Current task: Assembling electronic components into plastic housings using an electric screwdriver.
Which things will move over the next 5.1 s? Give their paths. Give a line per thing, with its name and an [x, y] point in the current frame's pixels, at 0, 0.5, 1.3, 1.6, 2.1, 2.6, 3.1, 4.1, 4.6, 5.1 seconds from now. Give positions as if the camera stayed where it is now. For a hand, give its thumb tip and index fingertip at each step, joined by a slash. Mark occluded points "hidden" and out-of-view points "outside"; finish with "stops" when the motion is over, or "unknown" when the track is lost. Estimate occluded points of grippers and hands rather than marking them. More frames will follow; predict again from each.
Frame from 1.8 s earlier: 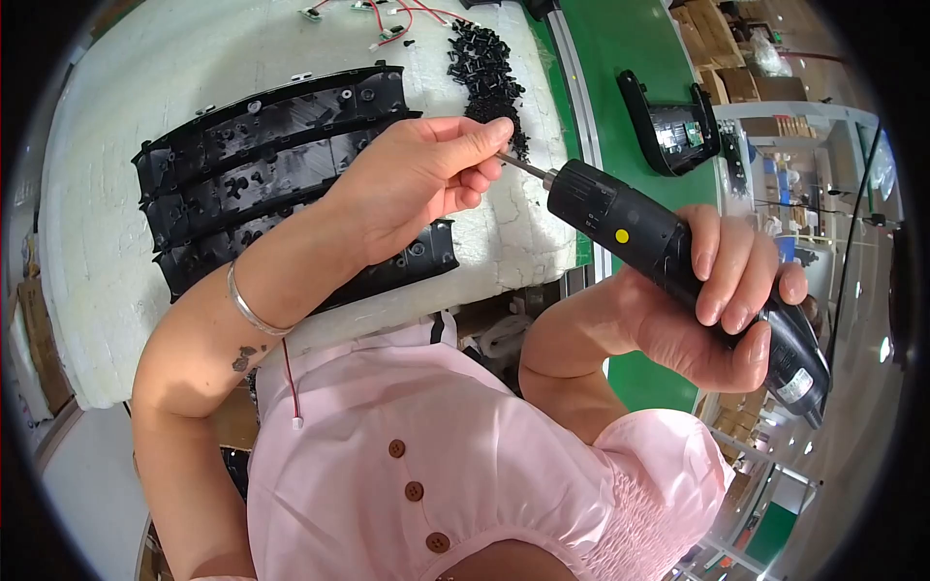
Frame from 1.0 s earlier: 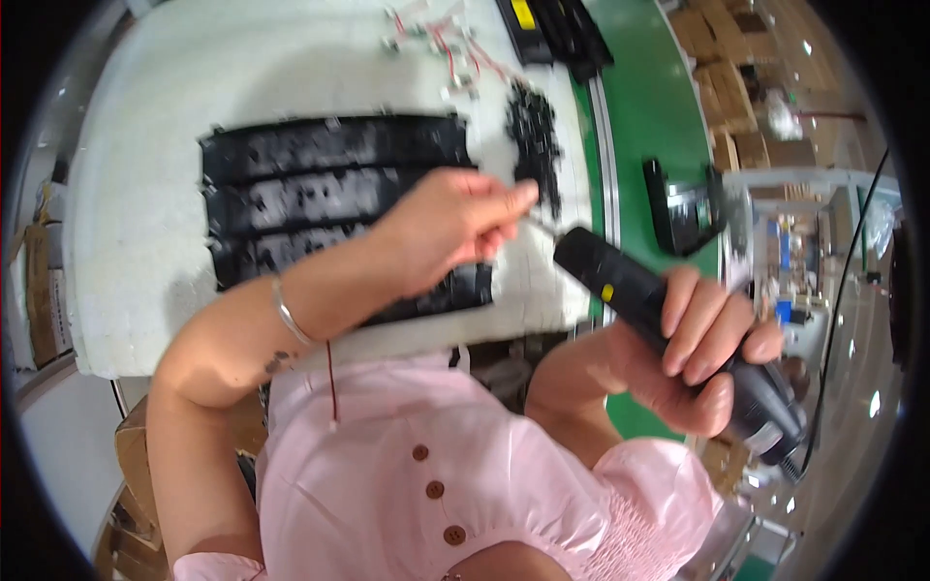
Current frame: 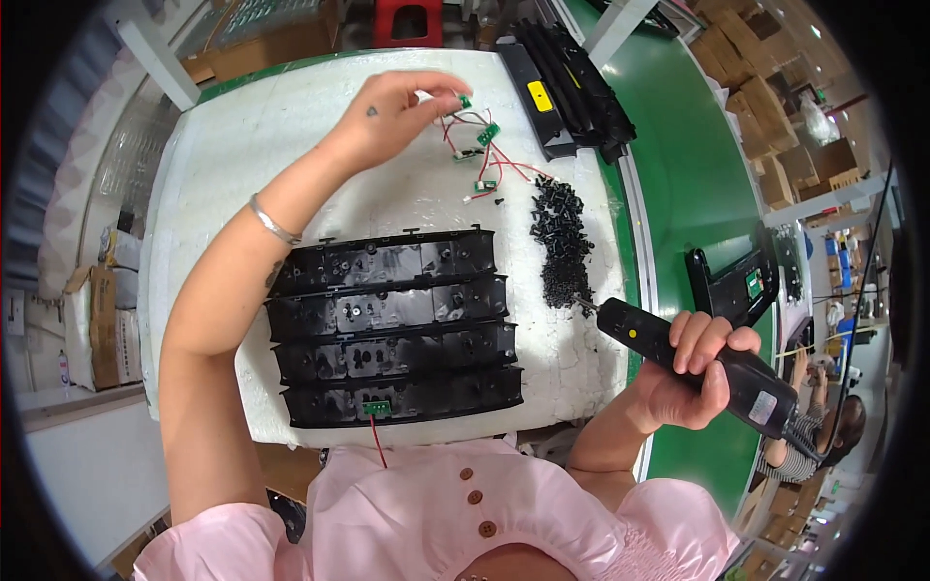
black electric screwdriver: [693, 360] [685, 377] [483, 439] [460, 439] [399, 447] [354, 459] [351, 449] [440, 477] [460, 482] [444, 486]
green circuit board with red wire: [464, 102] [369, 87] [362, 333] [379, 357] [377, 357] [382, 357] [375, 358] hidden hidden hidden
left hand: [451, 105]/[462, 99] [360, 101]/[362, 85] [348, 349]/[344, 337] [377, 364]/[362, 358] [375, 363]/[357, 366] [375, 363]/[367, 361] [371, 363]/[356, 362] [343, 357]/[366, 347] [337, 355]/[362, 361] [335, 371]/[369, 365]
right hand: [719, 368]/[739, 335] [721, 396]/[746, 352] [532, 507]/[541, 464] [504, 500]/[502, 453] [423, 494]/[408, 447] [350, 493]/[362, 467] [356, 490]/[357, 446] outside/[497, 576] outside outside

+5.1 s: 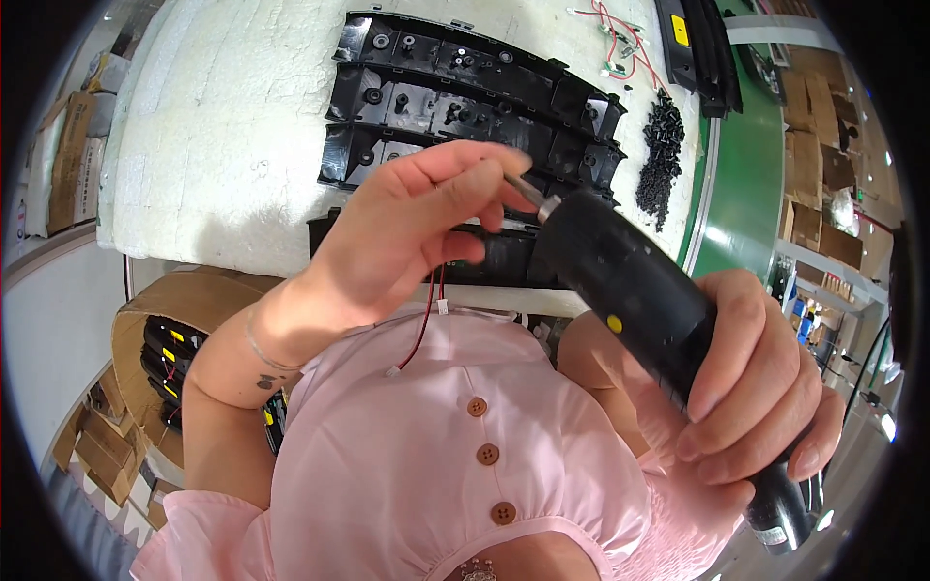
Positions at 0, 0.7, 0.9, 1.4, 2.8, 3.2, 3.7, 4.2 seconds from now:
black electric screwdriver: [683, 349] [634, 268] [608, 264] [683, 240] [733, 354] [733, 352] [696, 335] [627, 277]
green circuit board with red wire: hidden [465, 177] [458, 178] [443, 166] hidden hidden hidden [465, 174]
left hand: [492, 161]/[522, 174] [435, 179]/[457, 145] [428, 176]/[453, 148] [422, 174]/[434, 148] [558, 228]/[595, 207] [553, 231]/[605, 205] [507, 221]/[576, 172] [429, 170]/[450, 151]
right hand: [725, 509]/[799, 466] [618, 340]/[699, 238] [584, 338]/[655, 247] [560, 243]/[643, 161] [778, 459]/[815, 419] [784, 460]/[823, 417] [730, 467]/[792, 414] [616, 362]/[691, 268]

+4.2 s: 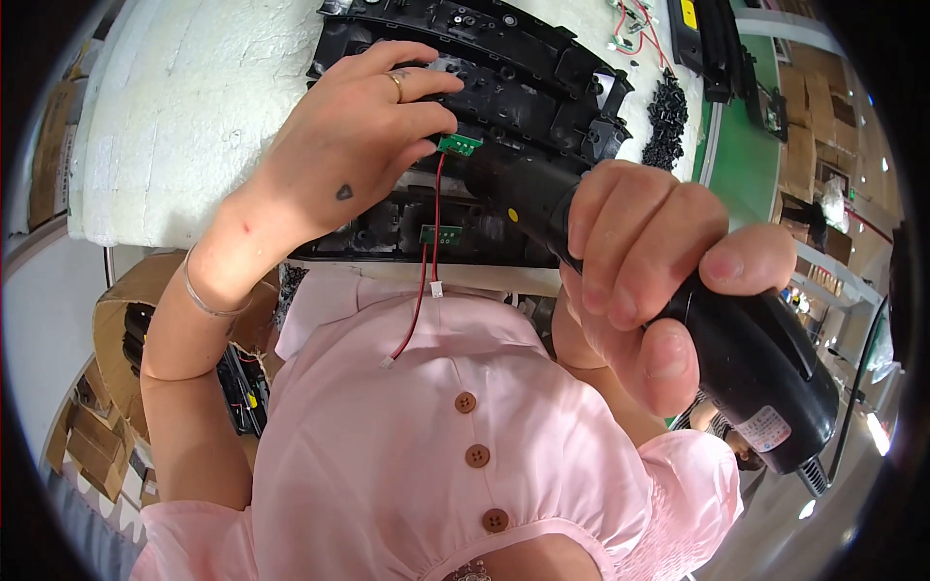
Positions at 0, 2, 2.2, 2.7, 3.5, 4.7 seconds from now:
black electric screwdriver: [668, 276] [643, 292] [603, 295] [732, 291] [751, 319] [770, 358]
left hand: [420, 140]/[445, 119] [419, 127]/[449, 91] [419, 123]/[449, 95] [412, 117]/[454, 88] [339, 169]/[332, 164] [589, 187]/[613, 187]
right hand: [647, 370]/[744, 273] [613, 402]/[704, 295] [513, 401]/[630, 322] [753, 368]/[793, 315] [765, 309]/[780, 299] [786, 437]/[816, 408]

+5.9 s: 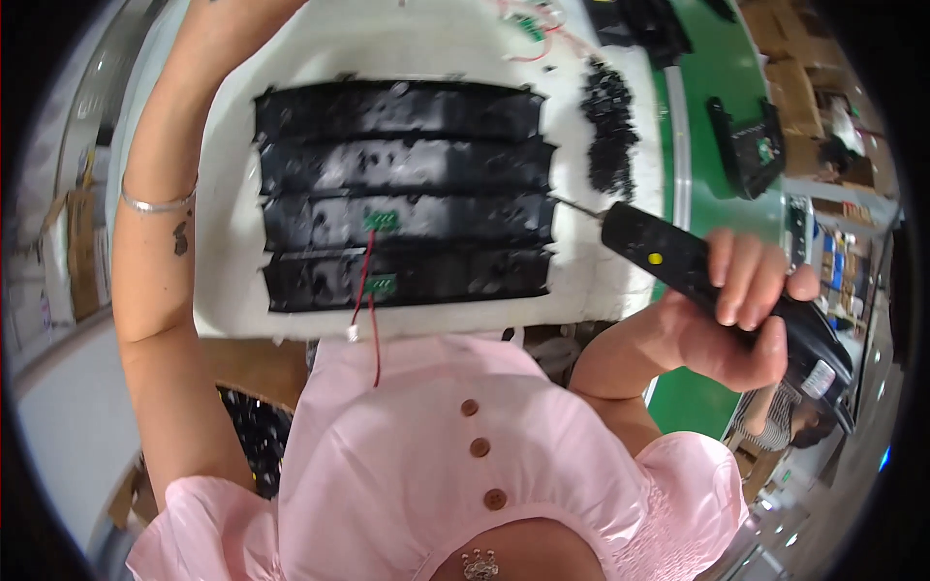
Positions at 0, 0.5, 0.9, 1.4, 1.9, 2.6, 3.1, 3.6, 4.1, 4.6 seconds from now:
black electric screwdriver: [719, 288] [505, 232] [397, 176] [408, 172] [404, 221] [758, 231] [754, 242] [742, 225] [676, 202] [647, 225]
green circuit board with red wire: [470, 94] [375, 163] [381, 168] [377, 167] [380, 165] [384, 163] [390, 161] [379, 166] stops
left hand: outside [377, 167]/[366, 158] [375, 166]/[367, 166] [371, 171]/[367, 172] [355, 181]/[370, 145] [362, 169]/[362, 162] [357, 160]/[371, 147] [293, 145]/[338, 115] [279, 93]/[297, 84] [303, 81]/[313, 67]
right hand: [772, 339]/[801, 285] [661, 304]/[686, 190] [565, 222]/[547, 86] [514, 192]/[510, 69] [339, 217]/[370, 139] [702, 204]/[693, 159] [765, 216]/[769, 212] [730, 194]/[734, 195] [653, 222]/[689, 210] unknown

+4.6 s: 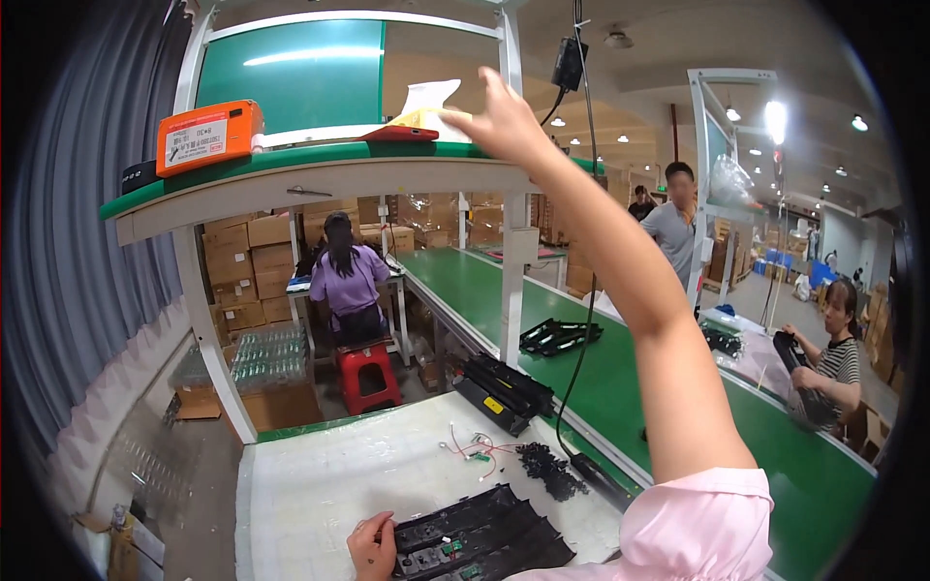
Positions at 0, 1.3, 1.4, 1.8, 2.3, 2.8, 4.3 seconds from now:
yellow tissue pack: [421, 122] [675, 343] [669, 339] [662, 340] [645, 327] [637, 319] [639, 269]
left hand: [385, 521]/[388, 513] [366, 528]/[365, 520] [364, 530]/[363, 522] [357, 530]/[354, 523] [344, 533]/[341, 526] [337, 536]/[331, 531] [365, 547]/[365, 537]
right hand: [447, 122]/[480, 88] [677, 343]/[709, 343] [672, 341]/[704, 339] [666, 343]/[699, 338] [650, 337]/[683, 330] [644, 327]/[677, 320] [593, 484]/[607, 468]

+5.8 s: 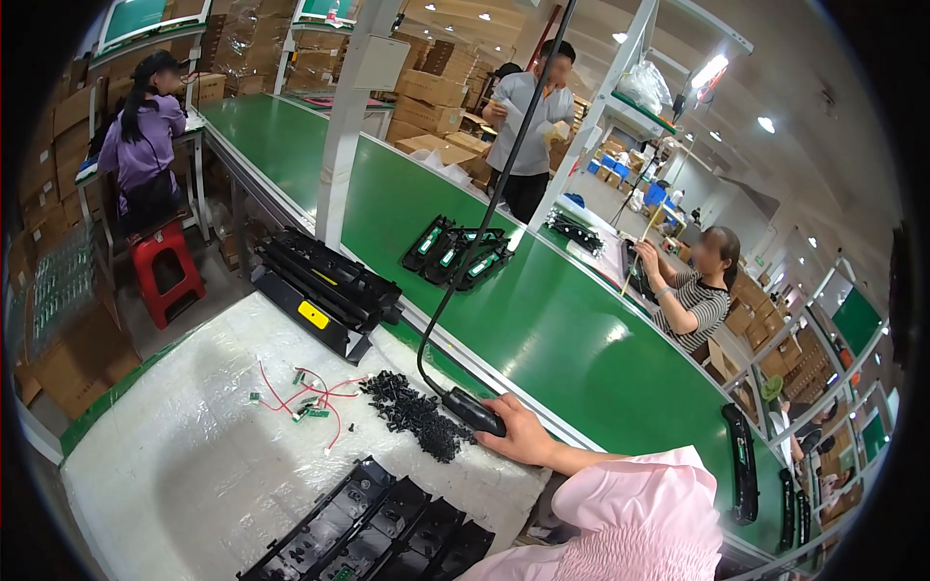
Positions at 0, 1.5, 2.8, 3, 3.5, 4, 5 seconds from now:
right hand: [480, 435]/[485, 402] [480, 436]/[486, 403] [477, 436]/[484, 403] [479, 433]/[485, 401] [476, 436]/[482, 403] [476, 436]/[482, 402] [486, 409]/[493, 379]

